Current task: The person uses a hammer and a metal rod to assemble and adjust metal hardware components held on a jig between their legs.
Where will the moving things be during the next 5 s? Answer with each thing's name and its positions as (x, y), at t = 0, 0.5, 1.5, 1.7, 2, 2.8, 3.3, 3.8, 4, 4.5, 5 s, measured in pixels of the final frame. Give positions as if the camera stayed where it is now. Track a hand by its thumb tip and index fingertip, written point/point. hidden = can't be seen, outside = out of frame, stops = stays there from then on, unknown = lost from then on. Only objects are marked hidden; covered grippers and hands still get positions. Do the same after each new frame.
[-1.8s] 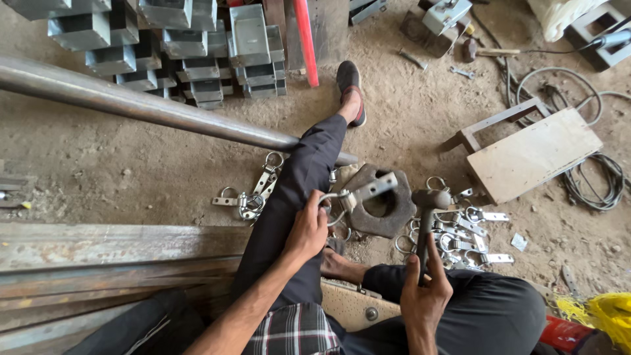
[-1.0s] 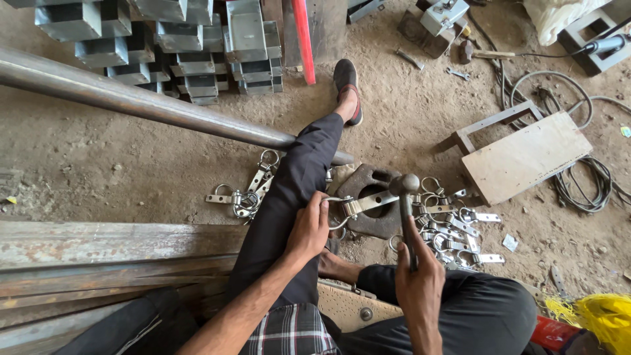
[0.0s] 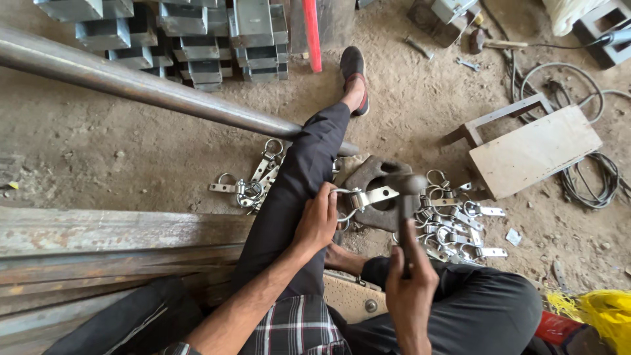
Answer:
steel hammer: (405, 211) (422, 224) (438, 218) (492, 216) (422, 210) (452, 214) (429, 208) (420, 230) (420, 233) (428, 227) (416, 218)
left hand: (337, 194)/(338, 193) (350, 228)/(343, 210) (347, 208)/(342, 207) (347, 208)/(341, 207) (344, 207)/(342, 206) (351, 220)/(342, 191) (353, 219)/(342, 188) (349, 208)/(342, 195) (336, 190)/(331, 199) (340, 196)/(340, 180) (349, 218)/(340, 178)
right hand: (399, 245)/(415, 215) (412, 256)/(430, 233) (423, 253)/(442, 230) (465, 258)/(498, 237) (417, 246)/(431, 221) (437, 254)/(461, 230) (417, 252)/(433, 226) (413, 262)/(430, 238) (411, 266)/(428, 239) (421, 266)/(437, 239) (406, 249)/(424, 219)

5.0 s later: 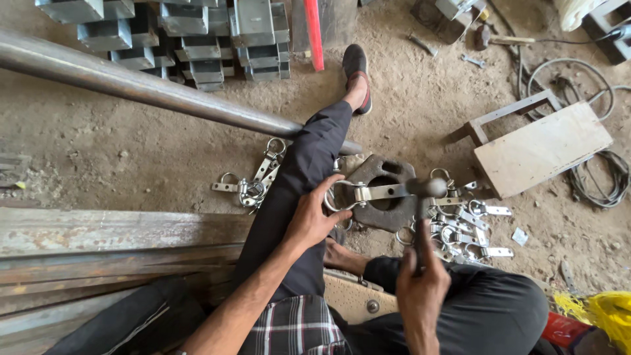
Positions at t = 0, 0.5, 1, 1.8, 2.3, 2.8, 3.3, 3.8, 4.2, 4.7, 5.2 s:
steel hammer: (422, 215) (420, 219) (444, 213) (430, 240) (422, 237) (421, 237) (414, 223) (434, 229) (434, 226) (448, 229) (423, 222)
left hand: (354, 215)/(344, 175) (354, 217)/(347, 177) (352, 216)/(346, 178) (361, 208)/(345, 187) (356, 196)/(345, 193) (354, 221)/(348, 183) (354, 222)/(346, 184) (355, 224)/(351, 173) (364, 211)/(355, 188) (364, 205)/(348, 203) (362, 206)/(356, 201)
right hand: (411, 247)/(430, 217) (410, 259)/(427, 231) (426, 253)/(450, 225) (423, 276)/(441, 247) (416, 276)/(435, 247) (420, 262)/(408, 271) (422, 252)/(406, 267) (443, 247)/(413, 261) (446, 248)/(414, 260) (447, 257)/(421, 271) (420, 249)/(412, 264)

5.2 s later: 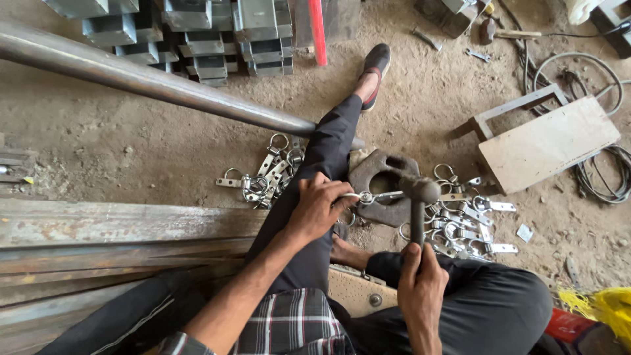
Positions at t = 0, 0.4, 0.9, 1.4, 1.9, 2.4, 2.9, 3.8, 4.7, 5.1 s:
steel hammer: (418, 218) (450, 229) (429, 217) (419, 219) (437, 211) (422, 224) (454, 215) (417, 202) (418, 215) (415, 215)
left hand: (358, 202)/(352, 197) (361, 204)/(347, 204) (363, 205)/(347, 206) (362, 205)/(348, 203) (361, 207)/(346, 205) (356, 201)/(345, 170) (347, 207)/(346, 172) (344, 206)/(346, 170) (347, 203)/(349, 168) (350, 206)/(348, 165)
right hand: (415, 245)/(407, 260) (435, 260)/(419, 267) (429, 252)/(418, 266) (417, 247)/(405, 264) (428, 239)/(417, 251) (421, 251)/(405, 264) (445, 249)/(432, 264) (412, 228)/(403, 242) (412, 239)/(405, 251) (412, 239)/(402, 253)

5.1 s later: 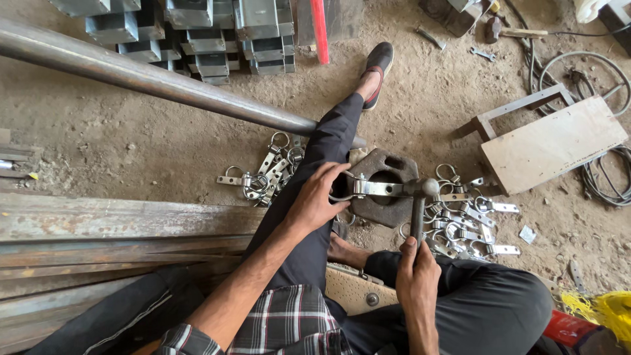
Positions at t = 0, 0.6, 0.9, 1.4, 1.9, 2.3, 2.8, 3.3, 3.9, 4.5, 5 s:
steel hammer: (417, 214) (413, 218) (411, 207) (405, 200) (423, 204) (407, 206) (415, 207) (410, 211) (446, 207) (416, 215) (501, 219)
left hand: (351, 203)/(349, 163) (351, 180)/(344, 179) (351, 181)/(345, 182) (352, 183)/(345, 180) (355, 186)/(344, 184) (355, 185)/(343, 181) (354, 181)/(342, 183) (352, 181)/(340, 181) (353, 180)/(341, 183) (352, 180)/(338, 186) (351, 181)/(341, 182)
right hand: (413, 238)/(403, 252) (407, 240)/(404, 255) (406, 237)/(398, 252) (400, 228)/(396, 240) (411, 236)/(401, 252) (399, 235)/(397, 243) (412, 232)/(405, 249) (402, 237)/(398, 249) (434, 241)/(423, 255) (411, 241)/(410, 251) (469, 249)/(453, 261)

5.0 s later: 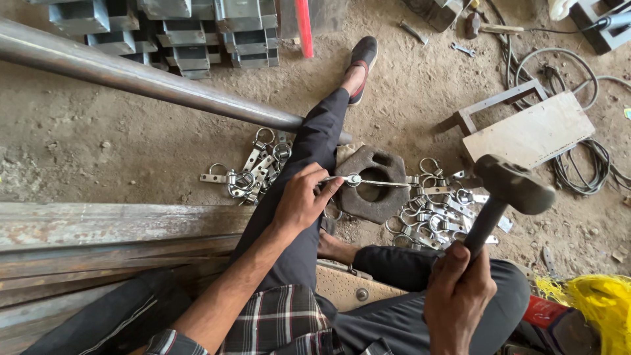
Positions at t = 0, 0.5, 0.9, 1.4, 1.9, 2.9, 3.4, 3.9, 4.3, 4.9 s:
steel hammer: (490, 217) (419, 220) (420, 220) (465, 217) (425, 227) (428, 221) (426, 204) (446, 201) (455, 188) (440, 203)
silver hinged strap with ring: (360, 180) (358, 181) (358, 180) (359, 178) (369, 181) (369, 195) (375, 190) (381, 183) (385, 185) (372, 172)
hexagonal cast-iron weight: (372, 183) (372, 183) (372, 183) (372, 183) (372, 183) (372, 181) (382, 183) (384, 172) (384, 174) (380, 167)
left hand: (341, 180)/(330, 180) (343, 179)/(327, 183) (339, 177)/(330, 180) (338, 174)/(330, 179) (346, 183)/(334, 184) (362, 219)/(344, 156) (351, 215)/(363, 164) (364, 219)/(360, 169) (372, 222)/(363, 173) (358, 202)/(350, 162)
right hand: (459, 247)/(443, 258) (410, 243)/(404, 255) (410, 245)/(403, 260) (441, 244)/(428, 254) (420, 245)/(407, 248) (406, 250)/(409, 235) (395, 237)/(402, 226) (412, 228)/(422, 219) (424, 223)/(429, 207) (415, 228)/(417, 225)

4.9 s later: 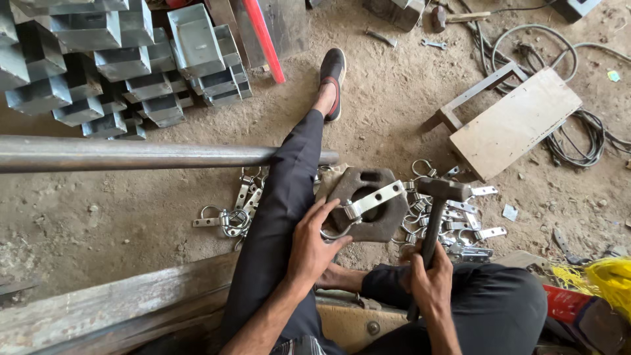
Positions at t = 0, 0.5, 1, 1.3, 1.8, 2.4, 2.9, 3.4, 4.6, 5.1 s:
steel hammer: (435, 221) (429, 221) (406, 229) (402, 226) (400, 224) (399, 220) (396, 221) (395, 218) (396, 216) (401, 210)
left hand: (351, 237)/(336, 198) (347, 240)/(333, 200) (346, 240)/(330, 197) (353, 240)/(335, 201) (349, 235)/(336, 202) (343, 222)/(315, 191) (171, 124)/(104, 86) (364, 240)/(342, 194) (343, 340)/(343, 346) (362, 324)/(366, 315)
right hand: (414, 251)/(416, 247) (420, 254)/(412, 263) (405, 256)/(399, 263) (399, 249)/(390, 257) (398, 248)/(392, 260) (393, 248)/(390, 256) (389, 249)/(392, 250) (387, 248)/(390, 251) (390, 247)/(403, 247) (396, 241)/(405, 245)

